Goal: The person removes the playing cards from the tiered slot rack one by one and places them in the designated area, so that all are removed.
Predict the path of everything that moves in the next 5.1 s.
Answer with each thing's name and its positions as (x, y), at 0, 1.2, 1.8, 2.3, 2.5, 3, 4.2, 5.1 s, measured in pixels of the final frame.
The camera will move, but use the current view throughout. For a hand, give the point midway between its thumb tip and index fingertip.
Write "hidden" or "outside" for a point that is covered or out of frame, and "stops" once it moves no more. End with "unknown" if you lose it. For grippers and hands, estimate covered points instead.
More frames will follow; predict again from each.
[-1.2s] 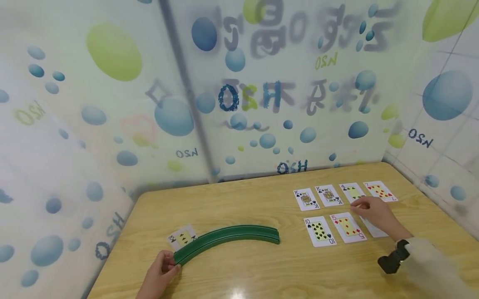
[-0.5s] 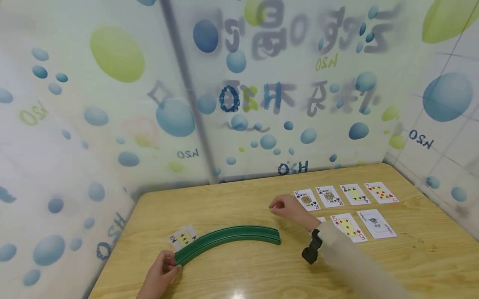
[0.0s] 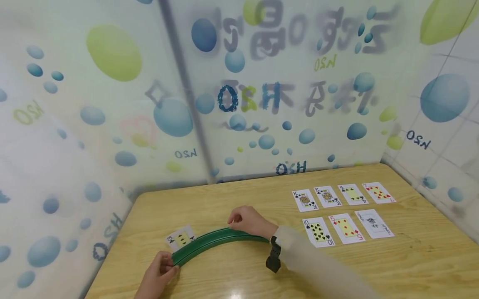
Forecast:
low spades playing card: (181, 239) (182, 239) (182, 239) (197, 226) (206, 221) (233, 207) (337, 190) (397, 207)
right hand: (225, 225) (190, 241) (191, 238) (206, 226) (215, 221) (242, 207) (346, 198) (412, 211)

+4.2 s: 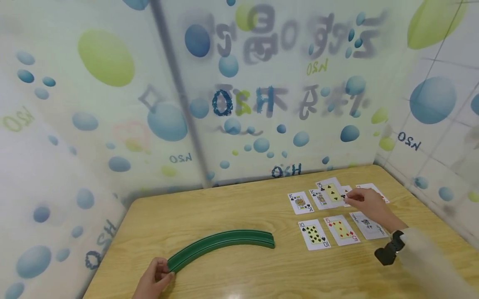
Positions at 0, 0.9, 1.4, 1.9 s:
low spades playing card: (332, 192) (390, 207) hidden hidden
right hand: (341, 199) (404, 210) unknown

